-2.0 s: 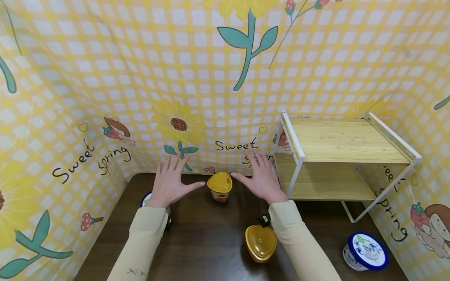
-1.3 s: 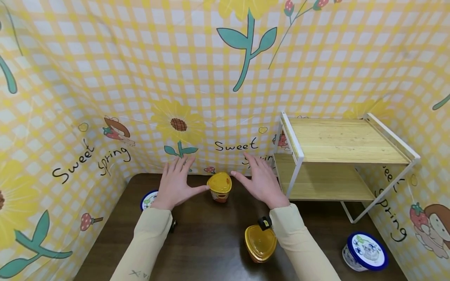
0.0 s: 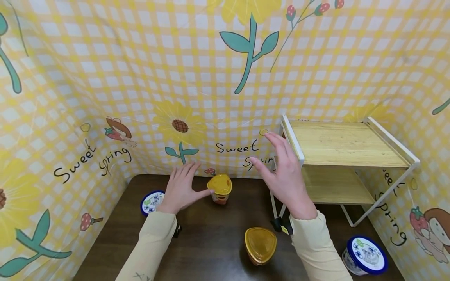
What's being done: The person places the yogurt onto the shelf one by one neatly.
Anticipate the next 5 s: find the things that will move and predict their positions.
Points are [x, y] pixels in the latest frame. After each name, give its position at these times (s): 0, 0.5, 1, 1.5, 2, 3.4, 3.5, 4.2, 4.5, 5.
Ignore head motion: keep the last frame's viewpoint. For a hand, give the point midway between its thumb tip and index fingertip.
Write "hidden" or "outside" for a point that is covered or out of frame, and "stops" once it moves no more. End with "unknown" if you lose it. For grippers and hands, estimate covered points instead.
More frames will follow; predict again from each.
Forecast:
left hand: [200, 176] [201, 178] [203, 179] [204, 181] [206, 183] [215, 186] stops
right hand: [250, 146] [272, 142] [303, 138] [328, 137] [348, 138] [382, 150] [383, 151] stops

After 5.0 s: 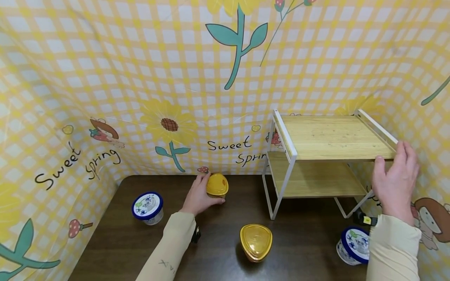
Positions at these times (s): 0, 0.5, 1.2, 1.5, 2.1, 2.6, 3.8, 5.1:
left hand: [210, 184] [210, 181] [210, 183] [211, 182] [212, 182] [215, 184] [216, 182] [221, 179]

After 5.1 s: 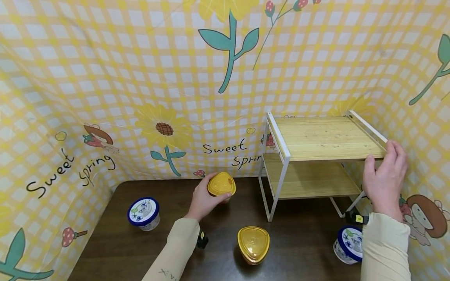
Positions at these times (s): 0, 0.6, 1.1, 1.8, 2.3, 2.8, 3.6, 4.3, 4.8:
yogurt cup with yellow triangular lid: [221, 187] [223, 186] [224, 186] [227, 186] [229, 185] [231, 185] [235, 184] [239, 184] [241, 184]
left hand: [217, 182] [218, 181] [219, 180] [223, 180] [224, 180] [226, 180] [230, 180] [234, 180] [236, 180]

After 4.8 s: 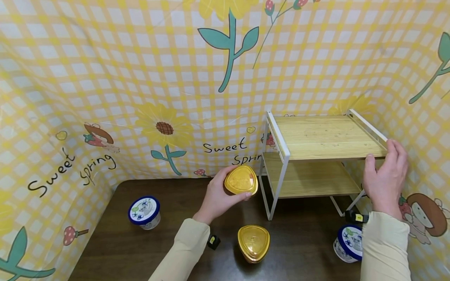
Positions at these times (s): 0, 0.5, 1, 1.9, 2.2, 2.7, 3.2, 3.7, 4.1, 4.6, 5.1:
yogurt cup with yellow triangular lid: [241, 183] [244, 182] [246, 182] [250, 184] [251, 185] [253, 185] [255, 185] [257, 186] [261, 187] [266, 189] [271, 192]
left hand: [236, 179] [239, 179] [241, 179] [245, 181] [247, 181] [248, 180] [249, 180] [251, 181] [255, 183] [260, 185] [265, 188]

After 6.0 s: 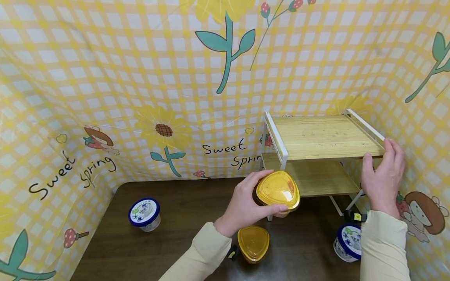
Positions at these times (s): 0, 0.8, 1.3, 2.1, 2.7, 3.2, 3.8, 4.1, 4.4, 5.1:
yogurt cup with yellow triangular lid: [277, 193] [285, 190] [287, 190] [296, 188] [301, 180] [304, 171] [306, 161] [306, 154] [308, 151] [308, 136]
left hand: [271, 189] [278, 187] [281, 187] [288, 186] [292, 177] [295, 168] [296, 158] [296, 151] [298, 146] [298, 129]

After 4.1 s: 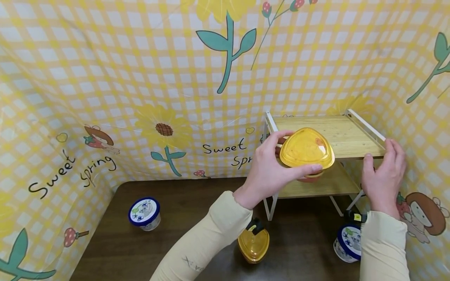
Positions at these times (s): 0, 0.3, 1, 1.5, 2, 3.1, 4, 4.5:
yogurt cup with yellow triangular lid: [307, 155] [308, 151] [309, 136] [307, 131] [307, 130] [311, 128] stops
left hand: [297, 151] [299, 147] [299, 129] [298, 124] [298, 121] [301, 116] [301, 115] [295, 112]

